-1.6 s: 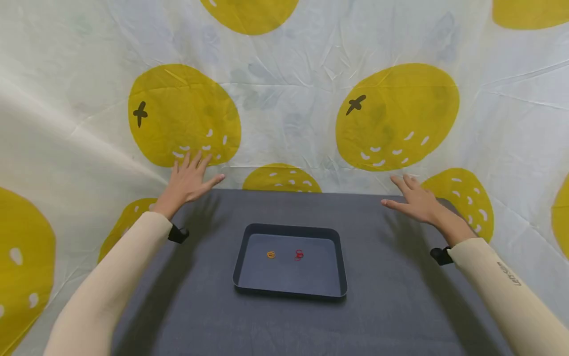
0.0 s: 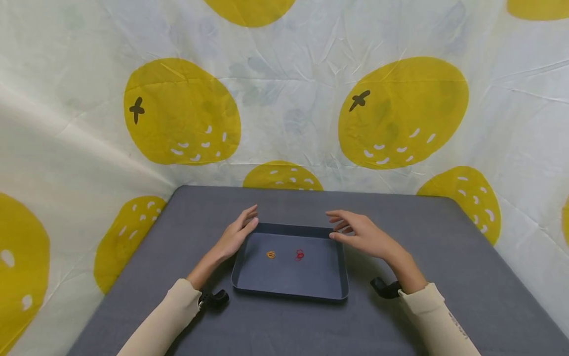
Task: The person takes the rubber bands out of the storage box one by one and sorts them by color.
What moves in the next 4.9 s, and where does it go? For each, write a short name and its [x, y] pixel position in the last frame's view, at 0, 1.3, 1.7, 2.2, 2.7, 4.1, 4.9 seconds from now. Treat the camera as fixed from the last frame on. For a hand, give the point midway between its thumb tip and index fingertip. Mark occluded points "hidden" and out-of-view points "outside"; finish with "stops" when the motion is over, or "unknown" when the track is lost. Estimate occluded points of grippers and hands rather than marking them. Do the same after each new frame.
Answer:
right hand: [333, 226] [287, 235] [278, 237] [277, 249] [276, 256] [272, 255] [274, 249]

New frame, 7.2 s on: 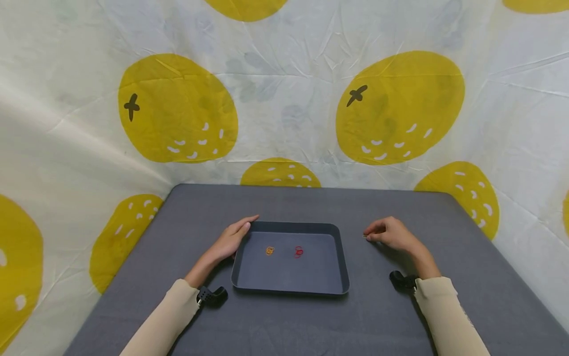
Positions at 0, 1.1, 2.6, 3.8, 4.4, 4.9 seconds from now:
right hand: [372, 237] [371, 239] [336, 221] [279, 244] [274, 250] [275, 250]

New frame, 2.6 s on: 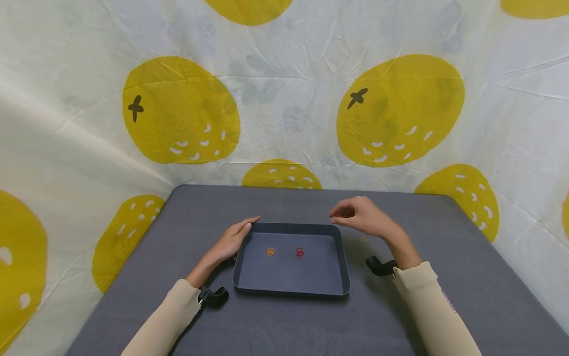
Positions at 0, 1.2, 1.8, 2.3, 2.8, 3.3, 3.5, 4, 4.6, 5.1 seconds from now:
orange rubber band: hidden hidden hidden hidden [271, 246] [282, 234] [291, 231] [320, 229] [351, 231] [364, 236]
right hand: [336, 222] [280, 245] [275, 251] [276, 250] [277, 246] [288, 235] [297, 231] [327, 229] [358, 231] [372, 236]

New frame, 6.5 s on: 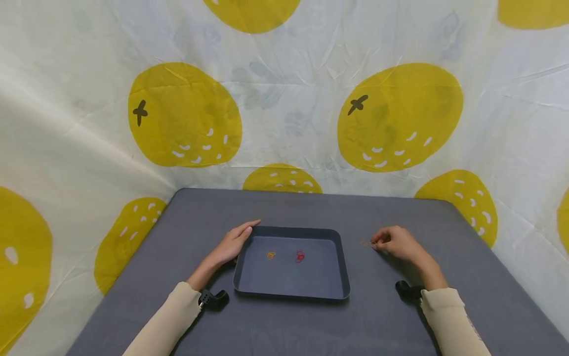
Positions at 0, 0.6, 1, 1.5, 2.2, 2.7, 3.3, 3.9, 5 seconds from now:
right hand: [380, 246] [379, 246] [380, 247] [378, 240] [326, 229] [285, 239] [277, 253] [278, 255] [283, 247]

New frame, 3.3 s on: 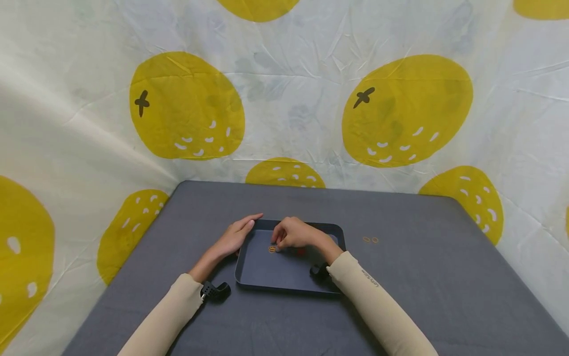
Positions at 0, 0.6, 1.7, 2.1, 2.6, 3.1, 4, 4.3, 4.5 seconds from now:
orange rubber band: hidden hidden [277, 241] [287, 235] [311, 229] [342, 225] [385, 236] stops
right hand: [279, 247] [280, 250] [285, 242] [294, 236] [318, 231] [351, 226] [394, 237] [394, 241] [394, 242]

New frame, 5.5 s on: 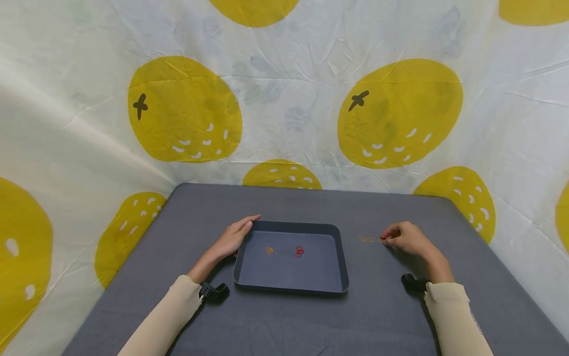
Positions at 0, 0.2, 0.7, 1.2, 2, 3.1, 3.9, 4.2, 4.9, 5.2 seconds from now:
right hand: [391, 243] [390, 242] [387, 236] [380, 233] [350, 225] [286, 238] [274, 251] [273, 252] [277, 247] [281, 244]

